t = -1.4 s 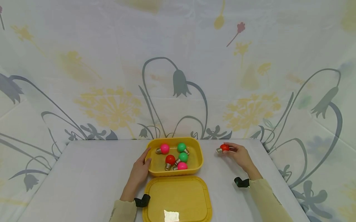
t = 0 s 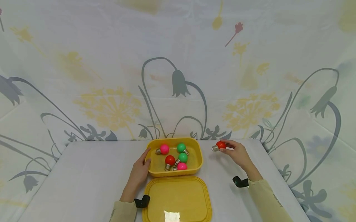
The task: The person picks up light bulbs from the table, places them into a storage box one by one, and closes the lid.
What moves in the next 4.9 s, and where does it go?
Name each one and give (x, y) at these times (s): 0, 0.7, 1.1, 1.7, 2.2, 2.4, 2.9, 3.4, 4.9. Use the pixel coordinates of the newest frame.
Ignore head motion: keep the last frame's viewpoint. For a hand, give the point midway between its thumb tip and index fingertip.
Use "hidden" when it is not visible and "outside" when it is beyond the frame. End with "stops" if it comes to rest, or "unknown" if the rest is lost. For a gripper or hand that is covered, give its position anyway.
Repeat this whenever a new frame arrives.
red light bulb: (220, 146) (216, 145) (214, 145) (208, 146) (202, 146) (200, 146) (195, 147) (190, 146) (180, 143)
right hand: (221, 145) (217, 144) (215, 144) (209, 145) (204, 145) (201, 145) (197, 145) (192, 145) (181, 142)

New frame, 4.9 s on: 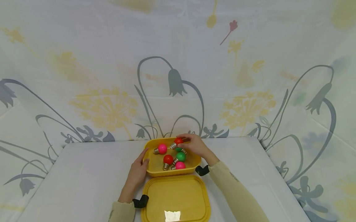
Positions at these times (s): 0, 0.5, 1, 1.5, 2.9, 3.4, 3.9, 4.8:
red light bulb: (177, 142) (175, 143) (174, 143) (174, 144) (174, 148) (174, 152) (173, 152) (170, 151)
right hand: (178, 141) (176, 141) (175, 141) (175, 144) (175, 147) stops

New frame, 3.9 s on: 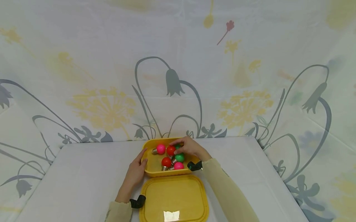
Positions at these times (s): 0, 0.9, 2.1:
right hand: (173, 149) (173, 147) (173, 141)

